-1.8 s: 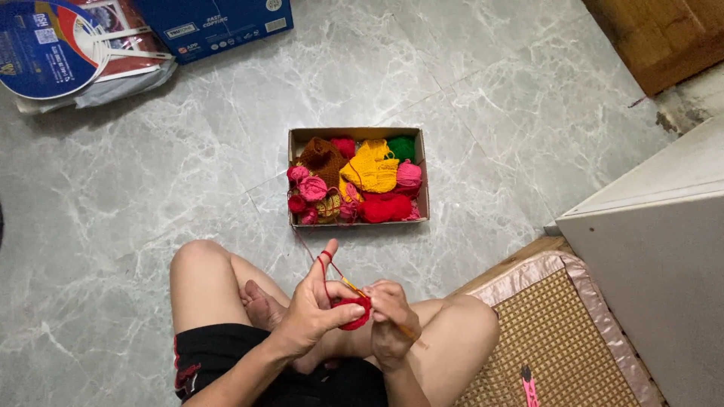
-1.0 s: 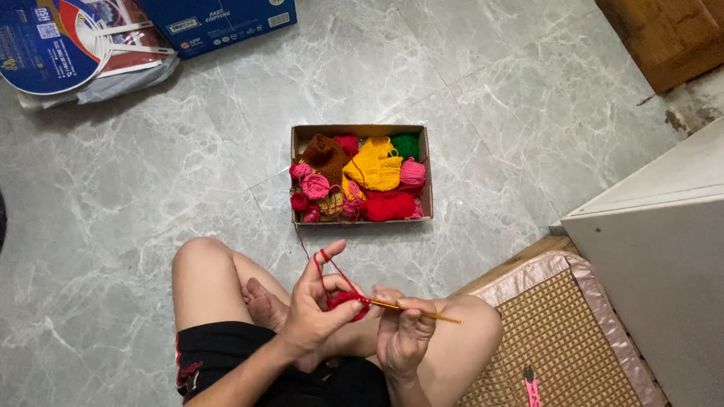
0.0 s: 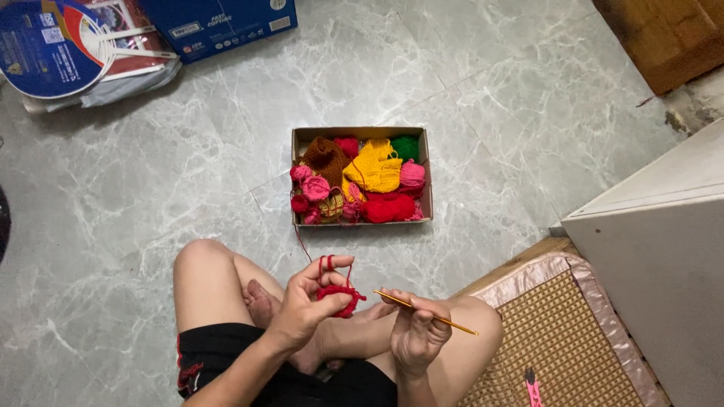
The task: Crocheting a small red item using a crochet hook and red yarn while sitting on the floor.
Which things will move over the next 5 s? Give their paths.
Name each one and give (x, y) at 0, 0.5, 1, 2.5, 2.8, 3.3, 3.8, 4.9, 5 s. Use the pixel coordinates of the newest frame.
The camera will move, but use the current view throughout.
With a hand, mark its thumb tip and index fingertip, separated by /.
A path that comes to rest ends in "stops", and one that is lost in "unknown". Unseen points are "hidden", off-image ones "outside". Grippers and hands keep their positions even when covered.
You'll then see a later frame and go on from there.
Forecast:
gold crochet hook: (425, 312) (422, 309) (420, 309) (399, 293) (399, 295) (388, 317) (408, 294) (416, 305) (418, 308)
small red crochet piece: (339, 301) (348, 292) (350, 293) (379, 305) (366, 302) (359, 311) stops
left hand: (345, 300)/(350, 261) (355, 292)/(354, 257) (357, 291)/(357, 259) (375, 321)/(329, 235) (363, 298)/(327, 235) (367, 309)/(342, 245) (363, 314)/(348, 255) (361, 318)/(357, 291) (360, 319)/(357, 296)
right hand: (422, 317)/(416, 304) (416, 309)/(409, 297) (413, 310)/(408, 297) (402, 296)/(391, 288) (398, 299)/(390, 288) (380, 316)/(375, 309) (416, 296)/(406, 290) (415, 309)/(404, 300) (416, 311)/(405, 301)

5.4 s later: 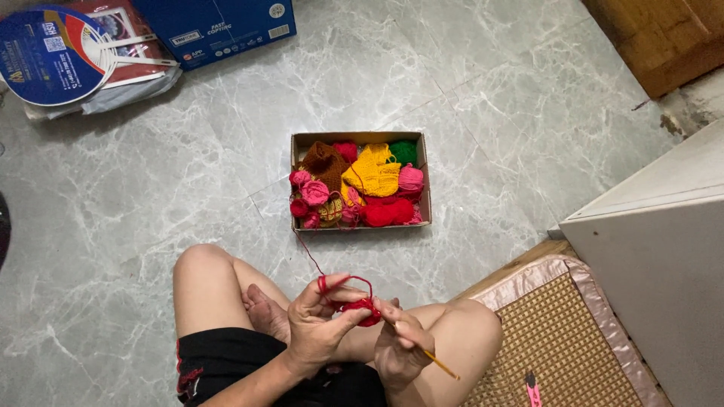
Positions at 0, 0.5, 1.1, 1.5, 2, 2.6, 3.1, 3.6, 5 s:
gold crochet hook: (415, 344) (389, 325) (387, 335) (391, 339) (394, 327) (415, 337) (401, 330) (388, 318) (395, 323)
left hand: (363, 317)/(347, 277) (365, 312)/(315, 250) (357, 320)/(346, 239) (370, 325)/(353, 254) (359, 325)/(336, 245) (350, 313)/(347, 255) (361, 316)/(353, 272) (362, 316)/(358, 270) (365, 320)/(341, 243)
right hand: (405, 343)/(400, 330) (376, 321)/(378, 309) (373, 331)/(374, 323) (381, 334)/(379, 326) (386, 332)/(381, 319) (404, 336)/(397, 323) (393, 331)/(386, 317) (365, 310)/(368, 300) (388, 326)/(381, 313)

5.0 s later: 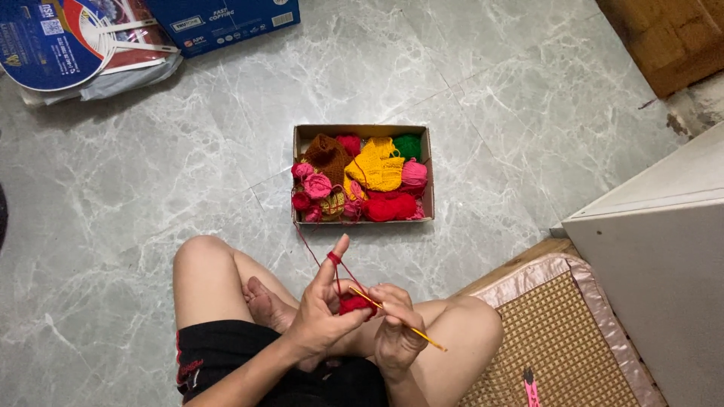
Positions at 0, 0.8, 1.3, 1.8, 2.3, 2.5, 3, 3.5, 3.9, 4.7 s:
gold crochet hook: (397, 319) (410, 301) (398, 316) (401, 313) (421, 309) (424, 314) (426, 318) (428, 324) (391, 340) (417, 336)
small red crochet piece: (358, 306) (374, 316) (358, 304) (363, 315) (357, 310) (358, 310) (362, 316) (366, 318) (361, 309) (349, 309)
left hand: (366, 316)/(344, 237) (318, 299)/(343, 251) (368, 313)/(343, 248) (366, 326)/(352, 249) (358, 317)/(355, 271) (359, 317)/(356, 274) (364, 321)/(365, 278) (364, 323)/(365, 289) (367, 316)/(343, 260) (352, 316)/(351, 256)
right hand: (389, 322)/(383, 309) (418, 304)/(406, 299) (382, 316)/(383, 306) (398, 322)/(393, 308) (428, 312)/(410, 305) (425, 318)/(409, 309) (426, 322)/(413, 312) (426, 331)/(414, 317) (379, 339)/(377, 326) (410, 340)/(402, 327)

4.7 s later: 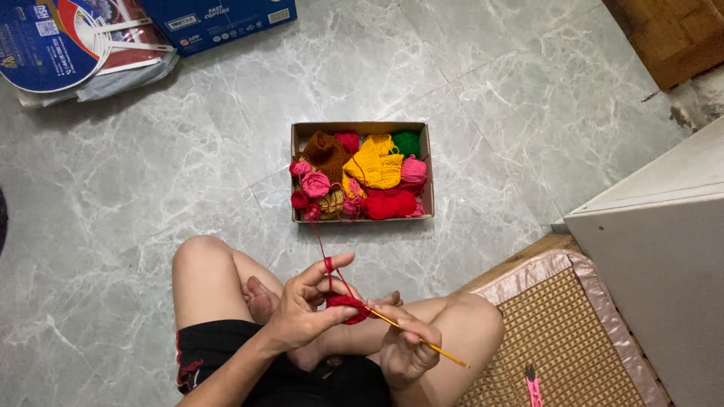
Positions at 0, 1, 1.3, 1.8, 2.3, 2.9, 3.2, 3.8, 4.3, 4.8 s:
gold crochet hook: (417, 336) (398, 321) (392, 321) (404, 327) (416, 340) (424, 338) (425, 319) (429, 313) (423, 311) (424, 319)
small red crochet piece: (348, 309) (364, 312) (360, 310) (361, 314) (355, 309) (343, 299) (352, 307) (352, 300) (354, 308) (357, 318)
left hand: (351, 316)/(350, 255) (367, 319)/(355, 267) (365, 317)/(355, 269) (358, 318)/(352, 250) (354, 311)/(356, 266) (340, 299)/(345, 255) (353, 309)/(358, 264) (355, 302)/(346, 244) (358, 309)/(365, 275) (359, 316)/(370, 296)
right hand: (410, 339)/(401, 327) (393, 325)/(385, 312) (374, 318)/(375, 306) (401, 333)/(392, 318) (407, 343)/(402, 326) (418, 344)/(412, 325) (423, 322)/(416, 311) (428, 315)/(418, 301) (427, 312)/(414, 302) (424, 321)/(412, 310)

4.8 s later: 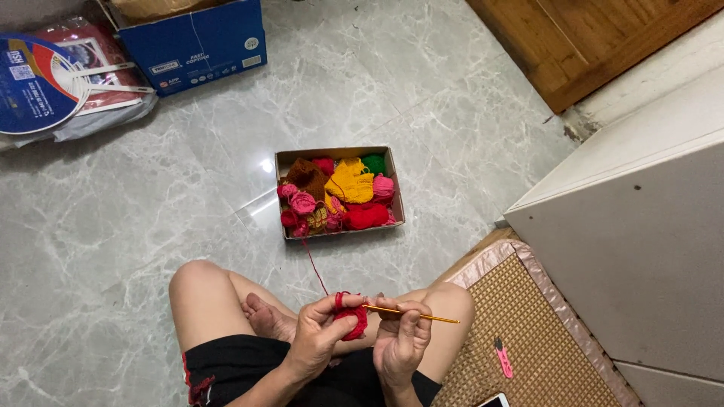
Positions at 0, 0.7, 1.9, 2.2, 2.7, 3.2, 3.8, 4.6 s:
gold crochet hook: (412, 313) (412, 318) (409, 320) (413, 323) (413, 331) (382, 339) (413, 326) (403, 318)
left hand: (353, 322)/(361, 302) (353, 324)/(362, 306) (355, 335)/(355, 291) (353, 337)/(356, 294) (353, 337)/(354, 296) (360, 330)/(347, 282) (351, 327)/(352, 291) (360, 326)/(363, 322)
right hand: (412, 315)/(401, 307) (413, 320)/(400, 311) (418, 322)/(400, 318) (417, 327)/(402, 321) (405, 333)/(395, 325) (370, 335)/(367, 325) (412, 329)/(400, 320) (409, 322)/(395, 316)

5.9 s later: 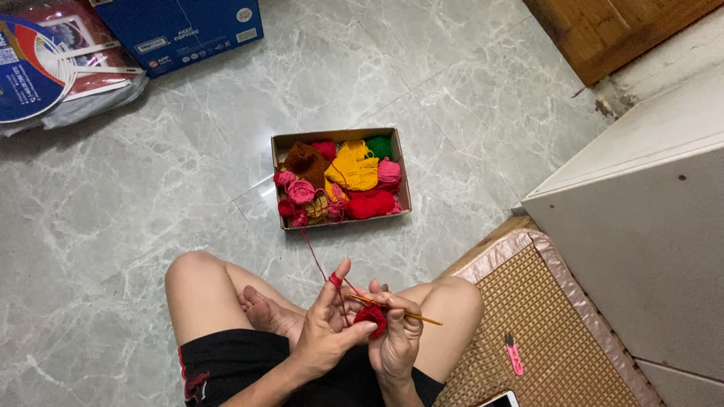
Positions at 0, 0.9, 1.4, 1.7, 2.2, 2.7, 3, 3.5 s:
gold crochet hook: (396, 310) (412, 320) (413, 326) (415, 328) (419, 335) (417, 347) (389, 350) (390, 288)
small red crochet piece: (370, 321) (353, 316) (356, 322) (354, 319) (355, 322) (356, 322) (346, 307) (338, 285)
left hand: (371, 329)/(346, 261) (350, 320)/(349, 292) (353, 329)/(350, 294) (349, 325)/(352, 296) (351, 330)/(355, 304) (351, 329)/(358, 307) (350, 311)/(344, 288) (338, 289)/(331, 264)
right hand: (393, 316)/(391, 305) (412, 321)/(403, 313) (408, 328)/(404, 317) (409, 331)/(404, 321) (414, 338)/(406, 328) (401, 343)/(398, 334) (378, 352)/(379, 339) (387, 293)/(380, 283)

